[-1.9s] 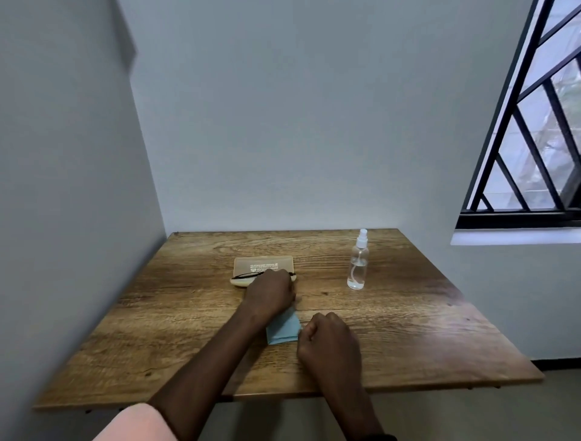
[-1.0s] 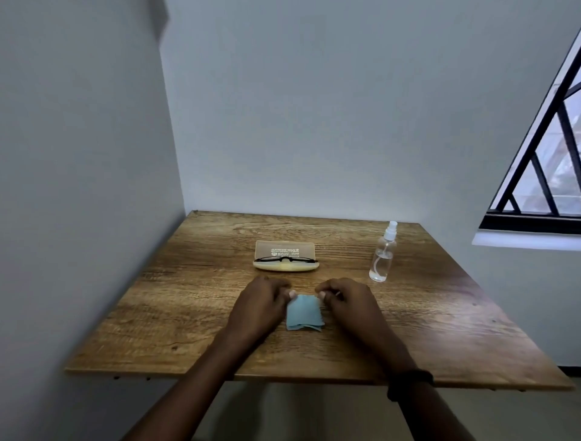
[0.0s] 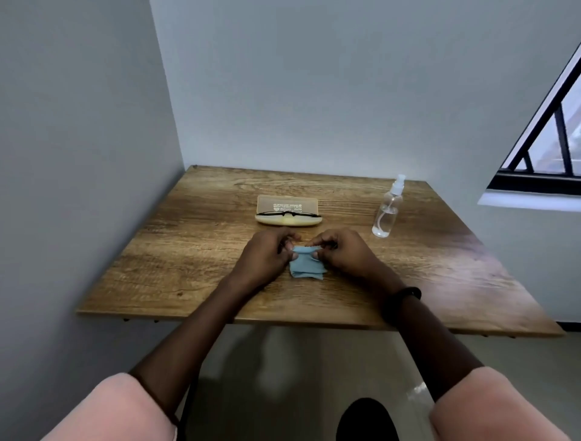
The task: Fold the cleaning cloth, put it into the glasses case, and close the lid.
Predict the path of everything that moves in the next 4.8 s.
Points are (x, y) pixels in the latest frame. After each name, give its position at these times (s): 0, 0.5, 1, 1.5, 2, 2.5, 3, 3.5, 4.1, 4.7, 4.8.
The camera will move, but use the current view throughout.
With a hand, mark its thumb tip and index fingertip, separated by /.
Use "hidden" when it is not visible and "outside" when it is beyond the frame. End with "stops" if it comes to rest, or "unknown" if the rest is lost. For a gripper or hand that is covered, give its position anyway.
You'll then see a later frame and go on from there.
light blue cleaning cloth: (307, 262) (307, 259) (305, 270) (307, 272) (307, 273) (307, 273) (308, 272) (306, 273) (307, 276) (307, 249) (305, 249)
left hand: (294, 253)/(299, 237) (292, 247)/(296, 231) (290, 265)/(300, 255) (289, 260)/(295, 255) (301, 275)/(295, 254) (302, 275)/(297, 254) (295, 262)/(296, 255) (296, 268)/(293, 255) (298, 269)/(295, 262) (292, 242)/(291, 226) (293, 241)/(293, 227)
right hand: (314, 253)/(310, 246) (316, 246)/(316, 241) (320, 270)/(316, 265) (330, 251)/(321, 248) (319, 261)/(314, 261) (330, 259)/(323, 259) (331, 269)/(327, 269) (321, 272)/(321, 273) (318, 276)/(320, 269) (317, 246)/(312, 236) (316, 239)/(308, 240)

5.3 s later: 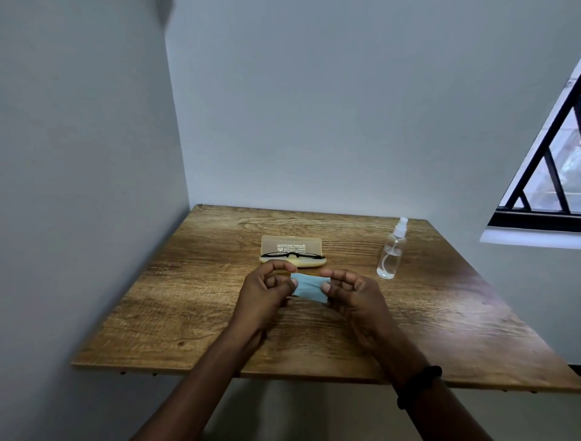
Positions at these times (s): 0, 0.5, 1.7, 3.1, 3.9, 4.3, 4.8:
light blue cleaning cloth: (310, 287) (313, 285) (300, 239) (292, 257) (293, 256) hidden hidden
left hand: (296, 282)/(296, 272) (301, 276)/(302, 273) (289, 235)/(287, 232) (287, 270)/(260, 222) (283, 272)/(262, 223) (282, 263)/(275, 245) (278, 260)/(275, 245)
right hand: (322, 286)/(322, 275) (321, 283)/(322, 271) (311, 240)/(312, 234) (300, 252)/(322, 237) (300, 275)/(320, 227) (302, 263)/(302, 246) (303, 262)/(302, 243)

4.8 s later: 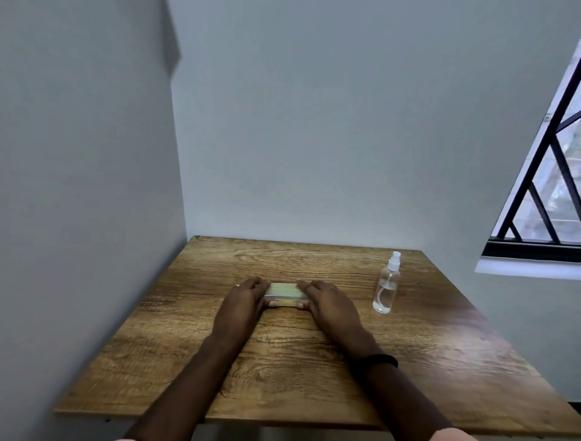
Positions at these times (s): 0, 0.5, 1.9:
clear spray bottle: (387, 286) (387, 286) (329, 277)
right hand: (298, 298)/(298, 278) (321, 271)/(345, 241) (320, 284)/(330, 266)

